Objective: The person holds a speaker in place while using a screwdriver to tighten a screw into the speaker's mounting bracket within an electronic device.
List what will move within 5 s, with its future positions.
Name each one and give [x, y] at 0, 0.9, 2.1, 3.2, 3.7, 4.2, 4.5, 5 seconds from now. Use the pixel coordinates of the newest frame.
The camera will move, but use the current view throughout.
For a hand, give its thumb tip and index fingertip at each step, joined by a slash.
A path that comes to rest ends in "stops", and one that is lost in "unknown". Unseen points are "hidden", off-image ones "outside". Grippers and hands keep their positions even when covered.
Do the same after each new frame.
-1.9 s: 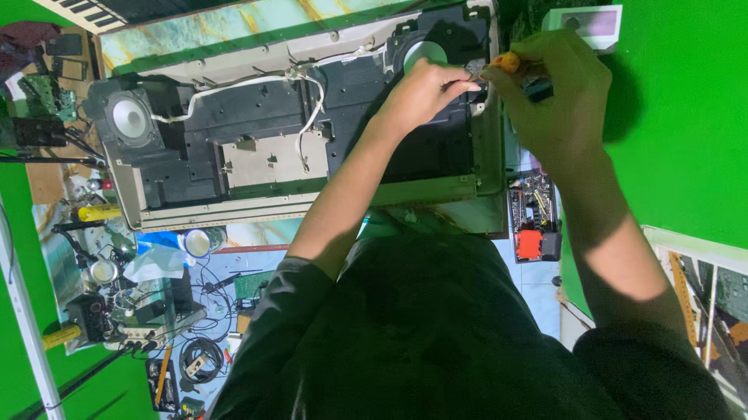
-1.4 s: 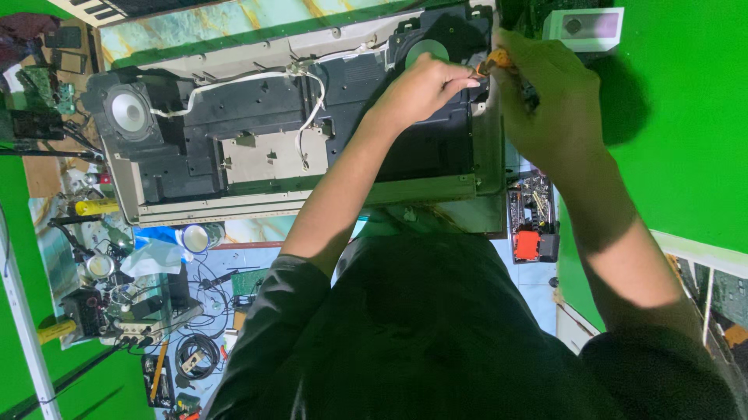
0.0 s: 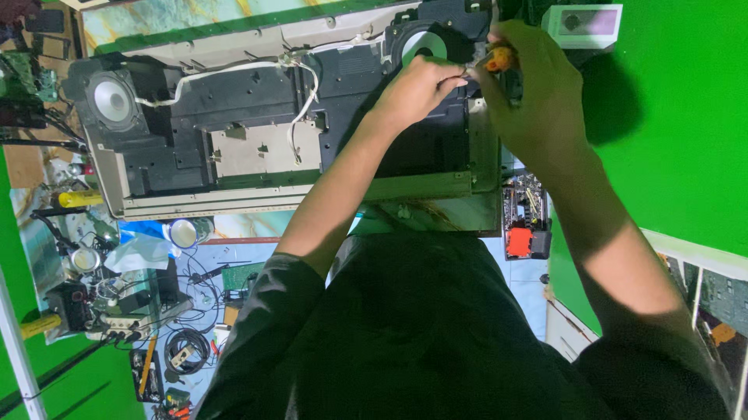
long screwdriver with orange and black handle: [498, 60] [510, 59] [513, 48] [516, 57] [504, 57] [503, 58] [502, 55] [482, 58]
left hand: [464, 83]/[465, 74] [462, 84]/[466, 75] [438, 99]/[446, 71] [436, 100]/[440, 78] [437, 101]/[444, 90] [438, 99]/[445, 89] [434, 102]/[446, 91] [463, 85]/[467, 69]
right hand: [485, 78]/[503, 44] [493, 66]/[515, 31] [512, 61]/[535, 25] [525, 66]/[550, 38] [506, 60]/[524, 42] [510, 63]/[526, 43] [511, 61]/[520, 45] [502, 53]/[499, 54]

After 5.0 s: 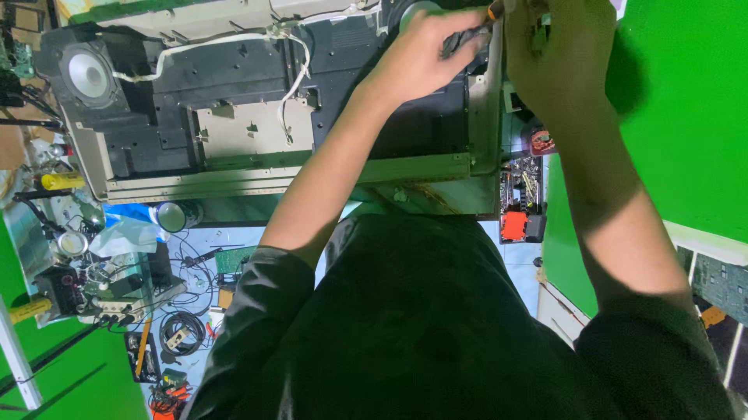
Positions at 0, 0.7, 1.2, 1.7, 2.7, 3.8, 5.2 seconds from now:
long screwdriver with orange and black handle: [498, 10] [492, 10] [500, 8] [512, 14] [580, 10] [640, 64] [425, 204]
left hand: [472, 45]/[476, 27] [477, 37]/[474, 26] [474, 42]/[473, 26] [447, 59]/[452, 41] [446, 46]/[450, 36] [432, 92]/[436, 83] [298, 225]/[297, 218]
right hand: [521, 4]/[517, 5] [505, 12]/[505, 12] [500, 10]/[514, 0] [527, 21]/[536, 3] [632, 21]/outside [715, 56]/[717, 43] [460, 202]/[464, 195]

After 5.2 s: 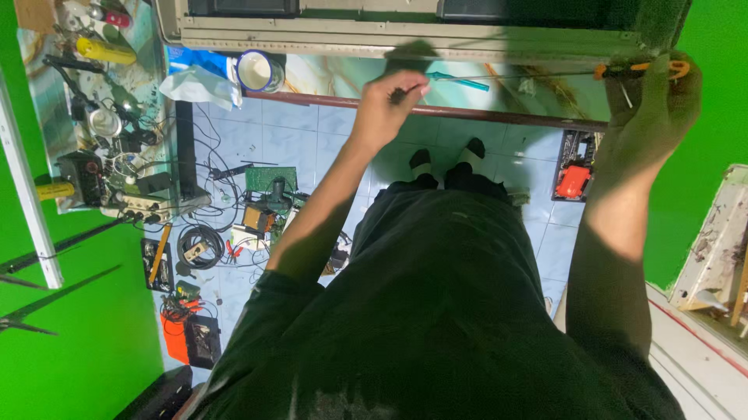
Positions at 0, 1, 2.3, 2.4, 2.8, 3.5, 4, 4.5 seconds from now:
long screwdriver with orange and black handle: [601, 72] [535, 94] outside outside outside outside outside outside
left hand: [425, 91]/[424, 82] [427, 102]/[425, 86] outside outside outside outside outside outside
right hand: [664, 61]/[666, 56] [569, 89]/[584, 83] outside outside outside outside outside outside

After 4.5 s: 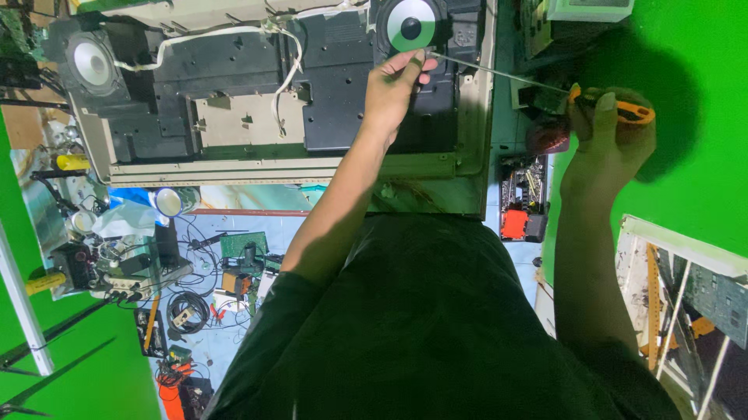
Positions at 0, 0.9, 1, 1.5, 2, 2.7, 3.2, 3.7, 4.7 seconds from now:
long screwdriver with orange and black handle: [574, 93] [569, 104] [575, 102] [534, 137] [454, 218] [409, 252] [407, 265] [408, 265] [395, 232]
small square metal bracket: [425, 56] [421, 69] [419, 68] [379, 92] [305, 147] [305, 198] [316, 193] [291, 221] [291, 221]
left hand: [422, 56]/[430, 54] [413, 63]/[424, 71] [410, 64]/[422, 72] [369, 89]/[385, 94] [307, 154]/[317, 147] [313, 195]/[318, 192] [322, 192]/[320, 189] [275, 199]/[277, 192] [264, 185]/[274, 177]
right hand: [608, 100]/[611, 96] [606, 107]/[608, 106] [613, 104]/[615, 102] [570, 143]/[579, 138] [482, 234]/[502, 222] [432, 264]/[440, 261] [430, 276]/[430, 279] [431, 274]/[430, 279] [419, 252]/[425, 233]

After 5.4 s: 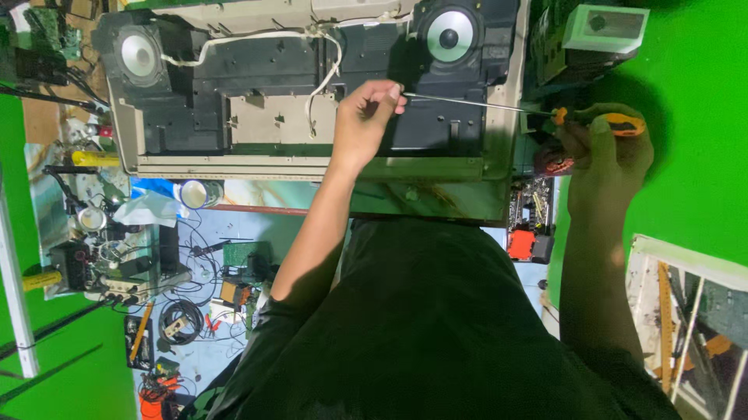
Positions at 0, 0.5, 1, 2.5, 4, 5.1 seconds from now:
long screwdriver with orange and black handle: [559, 115] [587, 104] [517, 105] [490, 100] [425, 63] [420, 41]
left hand: [396, 94]/[400, 90] [413, 75]/[412, 96] [406, 99]/[399, 71] [414, 101]/[412, 81] [412, 102]/[411, 80] [418, 72]/[423, 68]
right hand: [598, 120]/[605, 108] [625, 111]/[632, 102] [539, 115]/[552, 104] [506, 108]/[512, 99] [425, 77]/[425, 59] [404, 54]/[418, 41]

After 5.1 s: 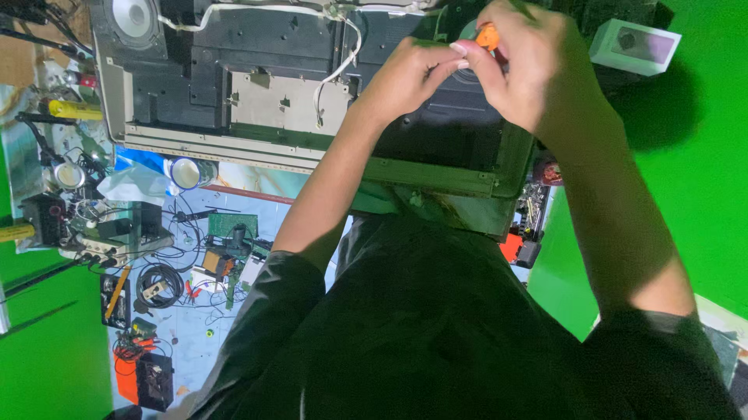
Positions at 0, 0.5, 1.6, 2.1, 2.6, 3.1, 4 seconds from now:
long screwdriver with orange and black handle: [485, 39] [482, 34] [491, 67] [490, 79] [489, 61] [497, 65] [489, 50]
right hand: [464, 50]/[483, 37] [467, 46]/[479, 23] [474, 74]/[498, 46] [471, 77]/[492, 66] [473, 78]/[492, 50] [484, 85]/[509, 36] [484, 68]/[484, 15]

